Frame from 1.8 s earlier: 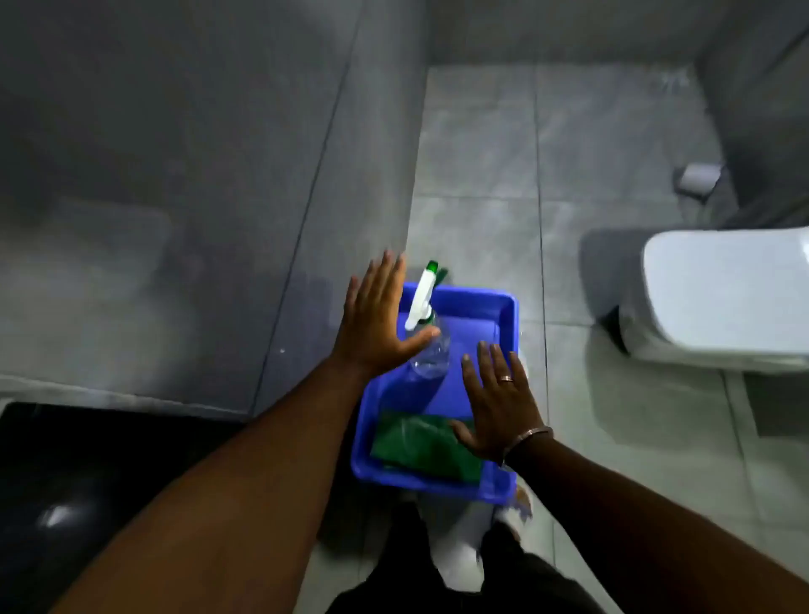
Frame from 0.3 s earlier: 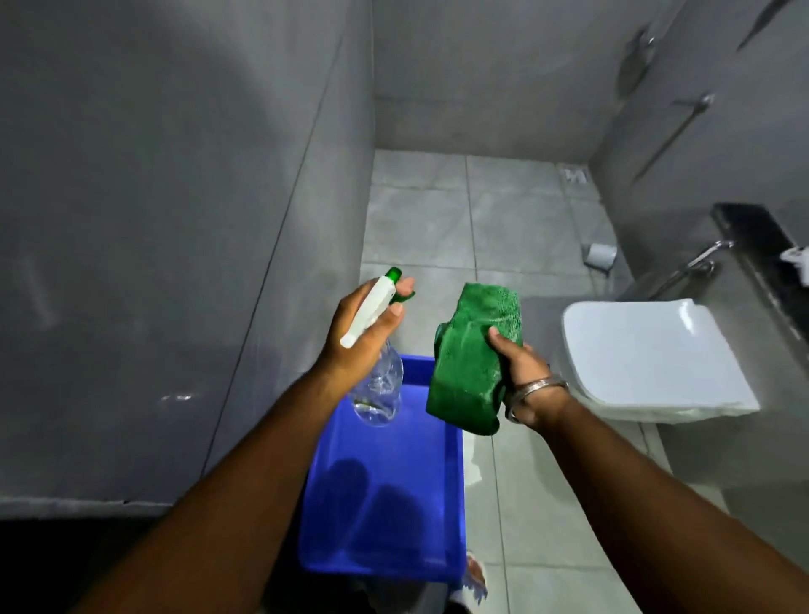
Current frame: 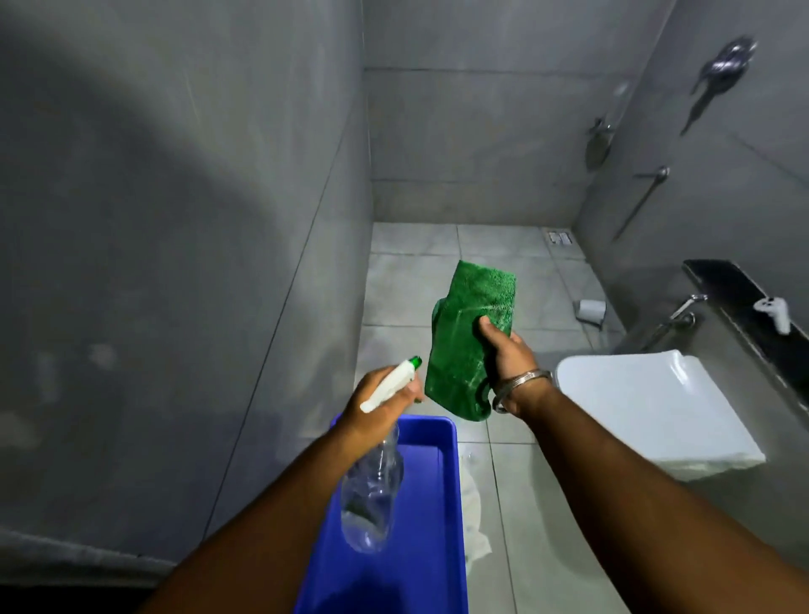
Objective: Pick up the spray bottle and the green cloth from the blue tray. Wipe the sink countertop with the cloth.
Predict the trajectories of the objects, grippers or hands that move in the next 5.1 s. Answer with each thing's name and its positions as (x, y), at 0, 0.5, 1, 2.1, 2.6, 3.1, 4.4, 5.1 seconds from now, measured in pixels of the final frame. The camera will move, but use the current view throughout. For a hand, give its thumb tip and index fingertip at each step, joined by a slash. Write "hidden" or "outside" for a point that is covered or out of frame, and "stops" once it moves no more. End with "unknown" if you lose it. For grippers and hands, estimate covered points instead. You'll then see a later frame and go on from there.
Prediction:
green cloth: (469, 341) (484, 337) (477, 383) (447, 515) outside outside outside outside
left hand: (418, 384)/(424, 394) (418, 377)/(424, 391) (395, 398)/(398, 381) (344, 524)/(329, 487) outside outside outside outside
right hand: (476, 321)/(465, 324) (489, 309)/(477, 317) (482, 354)/(468, 365) (454, 520)/(434, 505) outside outside outside outside

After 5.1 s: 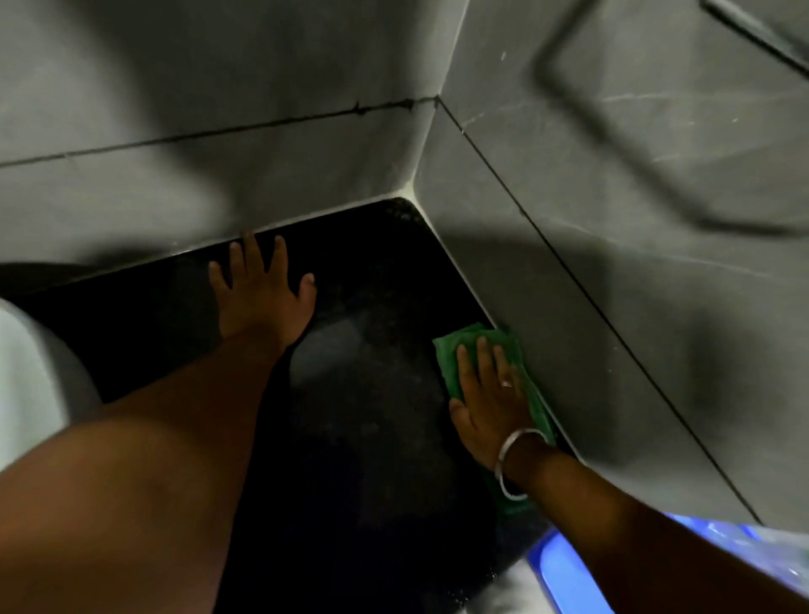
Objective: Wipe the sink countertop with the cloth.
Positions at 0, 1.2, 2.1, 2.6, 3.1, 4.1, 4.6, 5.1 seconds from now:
green cloth: (493, 403) (474, 364) (472, 561) (460, 572) outside outside outside outside
left hand: (308, 276)/(275, 241) (326, 416)/(282, 376) (330, 419)/(284, 375) outside outside outside outside outside
right hand: (457, 409)/(466, 354) (444, 366)/(452, 318) outside/(435, 531) outside/(419, 536) outside outside outside outside

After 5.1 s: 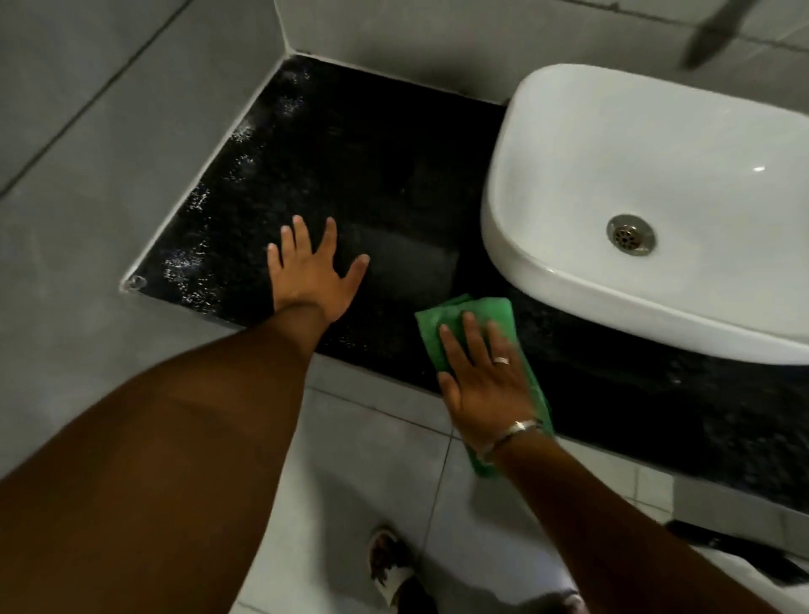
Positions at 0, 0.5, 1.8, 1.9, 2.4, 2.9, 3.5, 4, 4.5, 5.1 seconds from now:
green cloth: (487, 377) (449, 379) (337, 323) (337, 323) (291, 304) (226, 296) (226, 236) (306, 95) (282, 164) (301, 148)
left hand: (363, 256)/(326, 223) (363, 258)/(329, 224) (261, 214)/(253, 186) (262, 216)/(254, 186) (324, 300)/(293, 258) (253, 306)/(238, 256) (251, 231)/(239, 187) (326, 97)/(309, 62) (307, 160)/(282, 119) (318, 160)/(313, 107)
right hand: (447, 377)/(452, 331) (401, 385)/(413, 332) (380, 207)/(395, 179) (383, 207)/(397, 178) (378, 206)/(393, 177) stops

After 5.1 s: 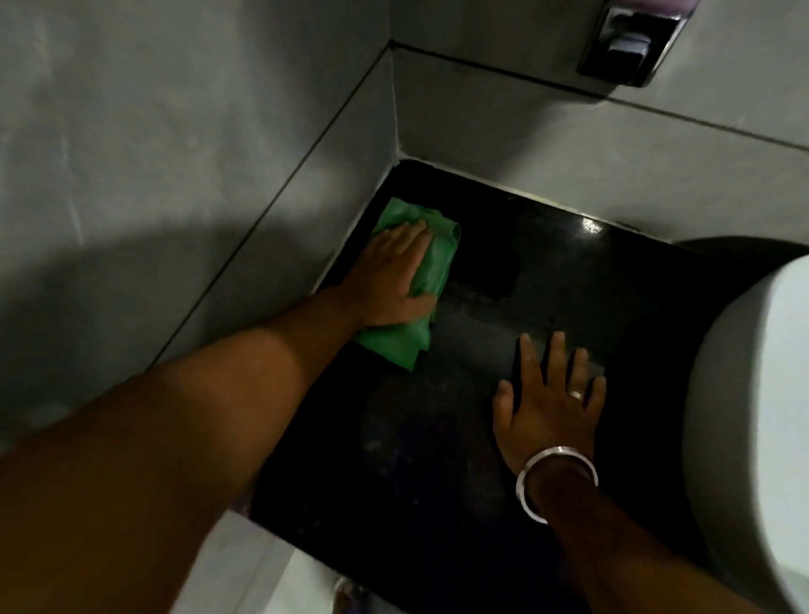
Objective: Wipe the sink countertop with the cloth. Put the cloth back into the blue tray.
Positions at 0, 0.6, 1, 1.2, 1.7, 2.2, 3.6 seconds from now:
green cloth: (407, 281) (285, 452) (290, 490) (382, 486) (379, 500) outside outside
left hand: (428, 299)/(426, 232) (311, 456)/(295, 383) (325, 491)/(298, 424) (406, 476)/(400, 406) (360, 459)/(344, 450) outside outside
right hand: (507, 390)/(531, 344) (506, 389)/(532, 342) (505, 388)/(530, 343) (508, 392)/(530, 352) (390, 459)/(407, 400) outside outside

